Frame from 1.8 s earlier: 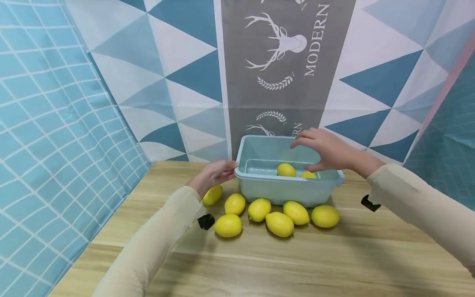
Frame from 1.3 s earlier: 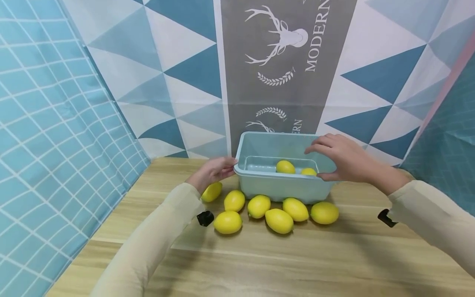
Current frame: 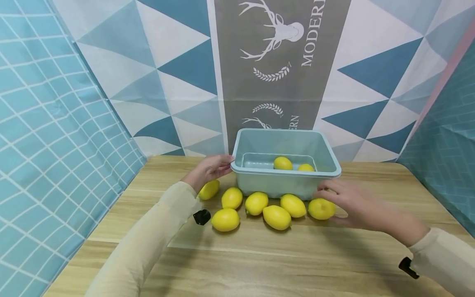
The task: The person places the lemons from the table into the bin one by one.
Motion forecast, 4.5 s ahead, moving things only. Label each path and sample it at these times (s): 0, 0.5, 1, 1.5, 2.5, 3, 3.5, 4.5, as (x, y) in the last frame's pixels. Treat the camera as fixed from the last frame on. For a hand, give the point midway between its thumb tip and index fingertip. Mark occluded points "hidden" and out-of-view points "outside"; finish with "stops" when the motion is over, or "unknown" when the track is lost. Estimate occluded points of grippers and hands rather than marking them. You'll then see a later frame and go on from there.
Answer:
yellow lemon: (321, 209) (321, 209) (321, 210) (324, 213) (328, 218) (330, 217) (331, 217) (335, 215)
right hand: (319, 213) (320, 219) (316, 219) (317, 223) (322, 227) (322, 224) (322, 224) (326, 223)

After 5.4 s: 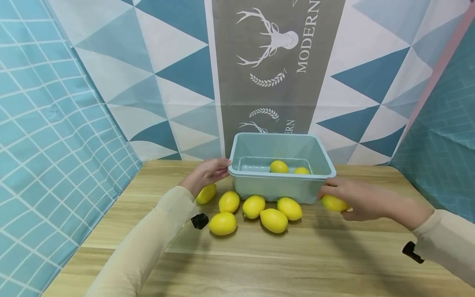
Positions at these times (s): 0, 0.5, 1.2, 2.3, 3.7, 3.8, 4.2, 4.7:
yellow lemon: (335, 202) (336, 188) (330, 173) (318, 154) (305, 148) (304, 148) (301, 147) (298, 145)
right hand: (329, 210) (329, 197) (323, 181) (313, 162) (303, 155) (301, 155) (298, 154) (294, 150)

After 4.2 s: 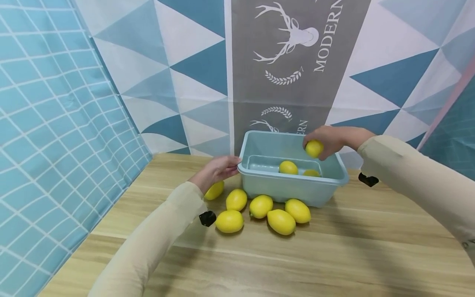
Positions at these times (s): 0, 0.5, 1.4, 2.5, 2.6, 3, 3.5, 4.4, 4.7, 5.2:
yellow lemon: (315, 148) (312, 146) (315, 156) (307, 170) stops
right hand: (310, 155) (307, 151) (306, 154) (304, 159) (304, 161) (304, 170) (300, 182) (284, 218) (277, 222) (272, 233)

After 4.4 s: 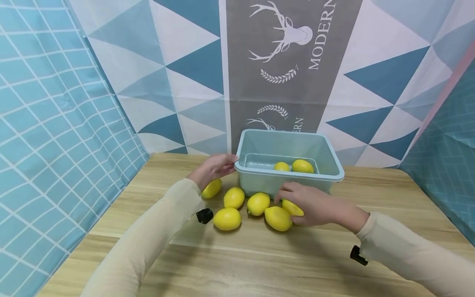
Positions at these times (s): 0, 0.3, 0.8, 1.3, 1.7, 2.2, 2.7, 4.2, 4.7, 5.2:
yellow lemon: (278, 219) (278, 219) (277, 222) (285, 234) (289, 237) (293, 239) (296, 240) (304, 224) (304, 220) (304, 218)
right hand: (280, 215) (274, 219) (269, 229) (277, 243) (282, 246) (286, 246) (289, 247) (298, 231) (298, 227) (298, 223)

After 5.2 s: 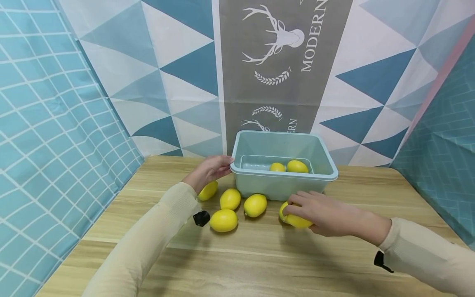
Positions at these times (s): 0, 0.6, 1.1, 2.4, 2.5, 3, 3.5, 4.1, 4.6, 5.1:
yellow lemon: (300, 218) (299, 210) (301, 199) (307, 159) (306, 156) (301, 146) (298, 141) (289, 139) (284, 142) (288, 148)
right hand: (293, 223) (295, 214) (297, 204) (303, 165) (303, 162) (300, 152) (296, 146) (288, 144) (282, 147) (285, 152)

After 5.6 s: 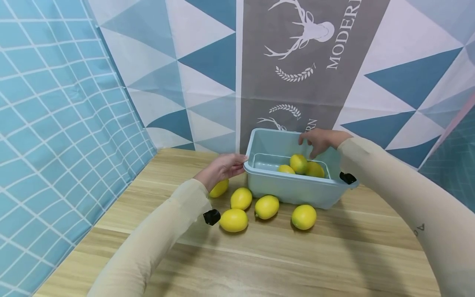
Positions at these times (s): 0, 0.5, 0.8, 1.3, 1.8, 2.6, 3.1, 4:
right hand: (302, 152) (306, 150) (304, 155) (311, 166) (317, 176) (318, 211) (308, 221) (298, 221)

